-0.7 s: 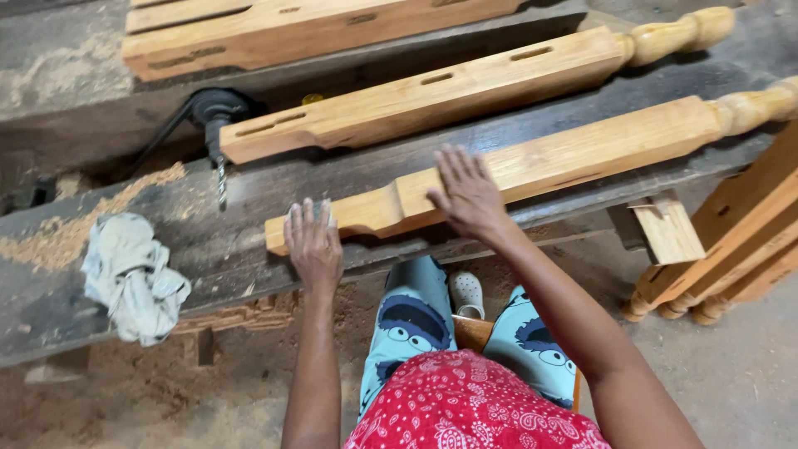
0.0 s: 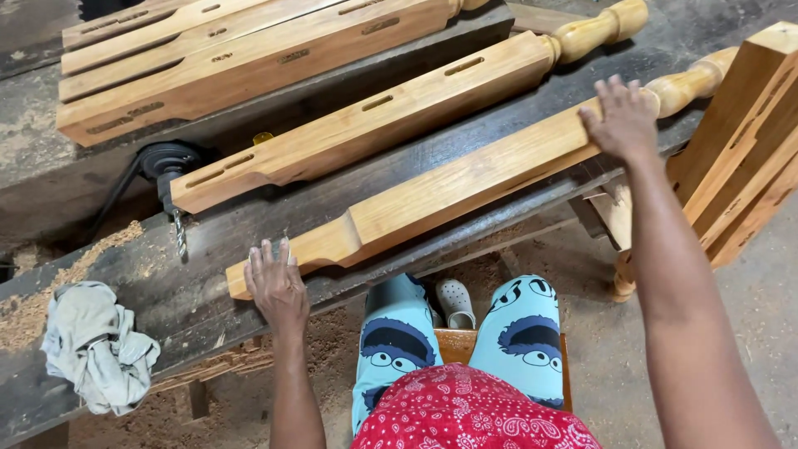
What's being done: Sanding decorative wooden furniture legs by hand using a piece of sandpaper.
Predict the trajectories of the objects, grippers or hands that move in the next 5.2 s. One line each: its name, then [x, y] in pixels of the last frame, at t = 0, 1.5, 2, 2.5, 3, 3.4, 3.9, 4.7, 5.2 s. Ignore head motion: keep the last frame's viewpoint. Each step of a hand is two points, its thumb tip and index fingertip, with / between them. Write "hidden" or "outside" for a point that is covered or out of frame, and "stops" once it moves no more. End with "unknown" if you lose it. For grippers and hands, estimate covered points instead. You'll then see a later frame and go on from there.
turned wooden furniture leg with plain top face: [496, 180] [401, 190] [406, 194] [408, 188] [406, 189] [385, 201] [385, 201] [381, 195] [383, 190]
small dark piece of sandpaper: [618, 110] [262, 246] [421, 164] [237, 256] [392, 193] [425, 177] [414, 178] [418, 165] [340, 191]
left hand: [292, 260]/[285, 243] [282, 228]/[271, 216] [451, 160]/[438, 139] [253, 248]/[245, 230] [408, 191]/[405, 172] [407, 159]/[402, 132] [173, 232]/[162, 228] [199, 219]/[161, 208] [196, 213]/[156, 202]
right hand: [578, 107]/[598, 78] [521, 119]/[515, 111] [532, 122]/[523, 113] [530, 130]/[518, 117] [531, 129]/[523, 114] [451, 135]/[446, 107] [390, 166]/[400, 133] [388, 158]/[398, 131] [307, 201]/[309, 173]

